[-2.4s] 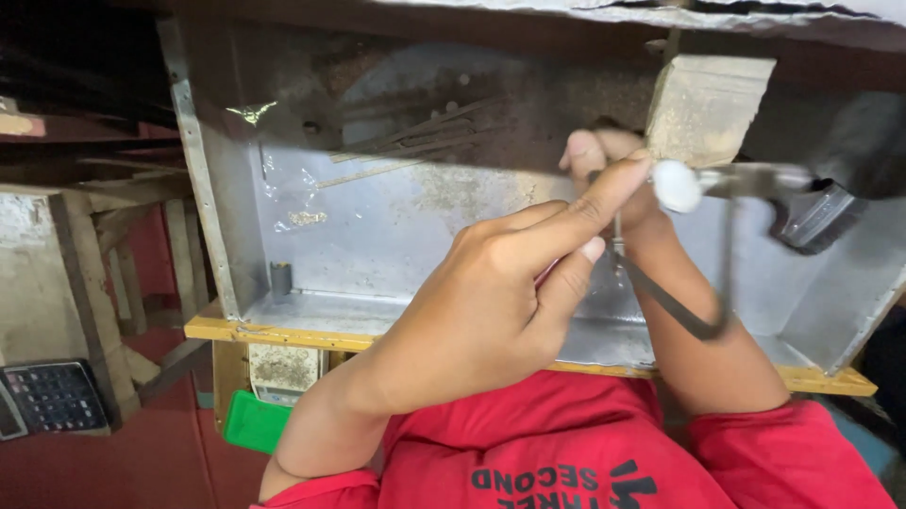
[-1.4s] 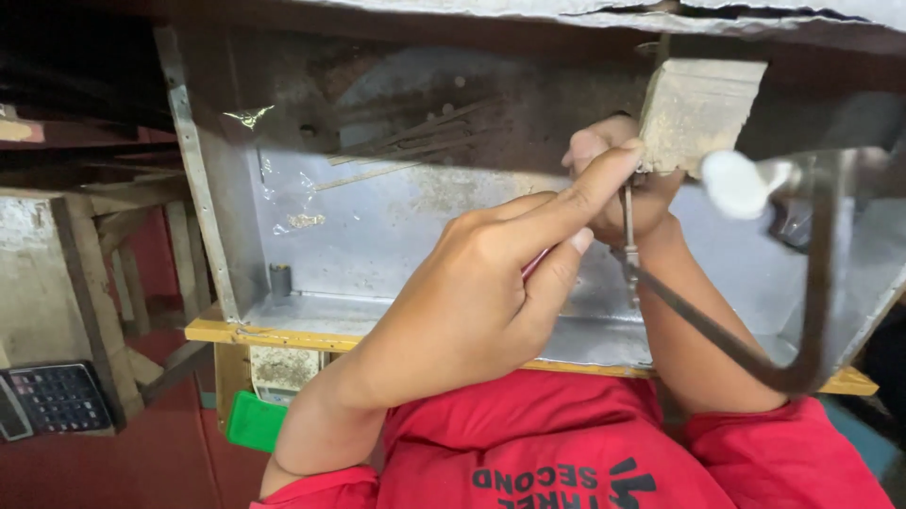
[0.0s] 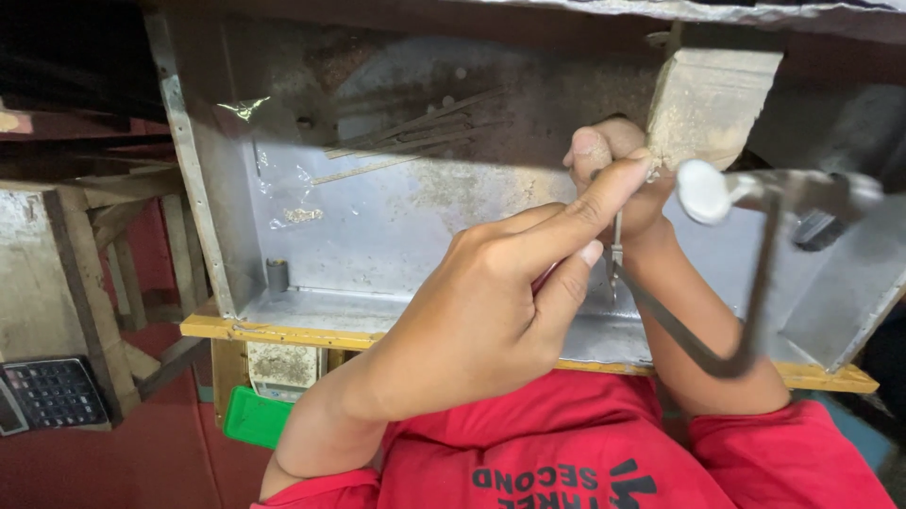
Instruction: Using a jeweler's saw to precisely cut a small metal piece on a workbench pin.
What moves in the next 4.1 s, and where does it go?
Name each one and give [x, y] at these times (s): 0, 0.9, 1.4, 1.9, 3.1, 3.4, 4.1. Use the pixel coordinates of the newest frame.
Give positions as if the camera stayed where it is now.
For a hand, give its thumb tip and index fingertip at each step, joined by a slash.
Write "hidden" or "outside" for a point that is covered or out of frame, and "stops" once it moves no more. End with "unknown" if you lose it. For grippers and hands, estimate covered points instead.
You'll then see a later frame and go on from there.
jeweler's saw: [764, 254] [696, 259] [728, 257] [673, 234] [686, 264] [674, 243] [684, 239]
right hand: [581, 139]/[607, 139] [568, 140]/[570, 170] [573, 132]/[571, 162] [566, 145]/[564, 170] [580, 173]/[602, 202] [584, 171]/[595, 192] [581, 160]/[604, 192]

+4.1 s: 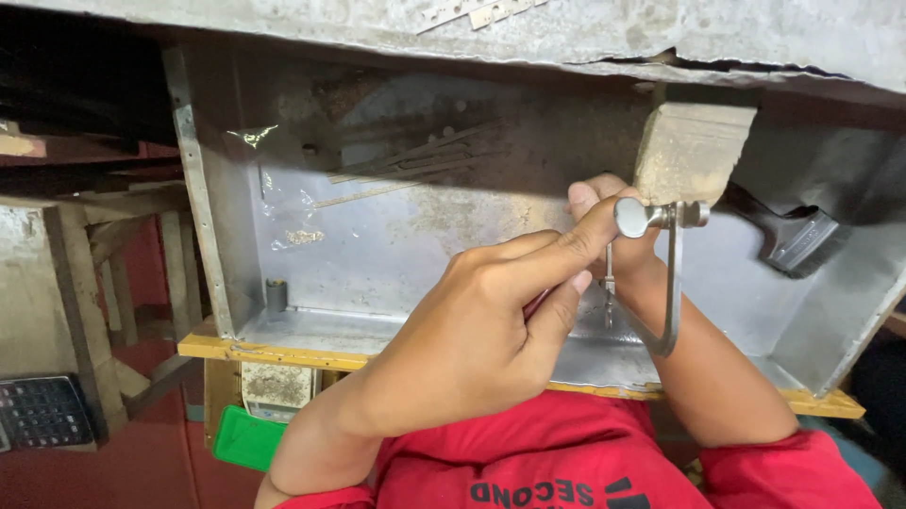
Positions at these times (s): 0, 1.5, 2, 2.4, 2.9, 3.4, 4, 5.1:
jeweler's saw: [674, 269] [708, 275] [703, 281] [727, 281] [685, 268] [717, 295] [651, 262] [669, 292]
red-handled pliers: [535, 301] [533, 296] [533, 295] [530, 290] [528, 288] stops
left hand: [575, 282]/[622, 205] [566, 281]/[630, 206] [563, 283]/[633, 207] [558, 280]/[633, 205] [553, 281]/[626, 212] [555, 276]/[633, 204] stops
right hand: [576, 191]/[597, 221] [571, 170]/[570, 200] [569, 173]/[573, 203] [570, 168]/[570, 191] [567, 176]/[568, 203] [568, 172]/[565, 189] [571, 181]/[565, 188] [572, 171]/[568, 181]

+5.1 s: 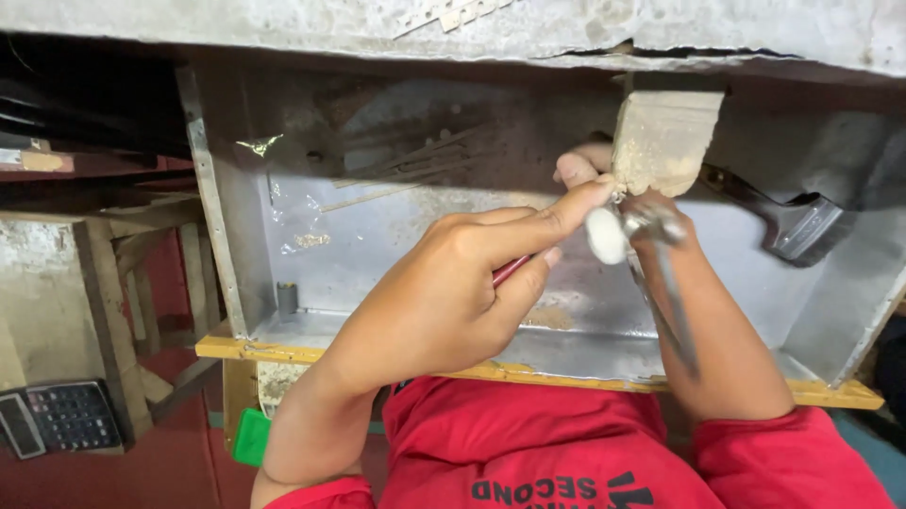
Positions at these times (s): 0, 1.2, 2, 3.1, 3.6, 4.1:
jeweler's saw: [668, 280] [684, 257] [669, 242] [650, 226] [658, 223] [717, 266]
red-handled pliers: [511, 267] [515, 266] [519, 269] [518, 271] [518, 269] [475, 301]
small metal piece: [617, 192] [628, 189] hidden hidden hidden [562, 240]
left hand: [542, 256]/[604, 186] [544, 259]/[607, 193] [540, 266]/[612, 205] [536, 267]/[601, 210] [542, 270]/[604, 207] [498, 303]/[552, 237]
right hand: [567, 165]/[565, 175] [561, 171]/[589, 178] [562, 158]/[594, 182] [580, 161]/[582, 184] [575, 159]/[583, 181] [581, 178]/[576, 206]

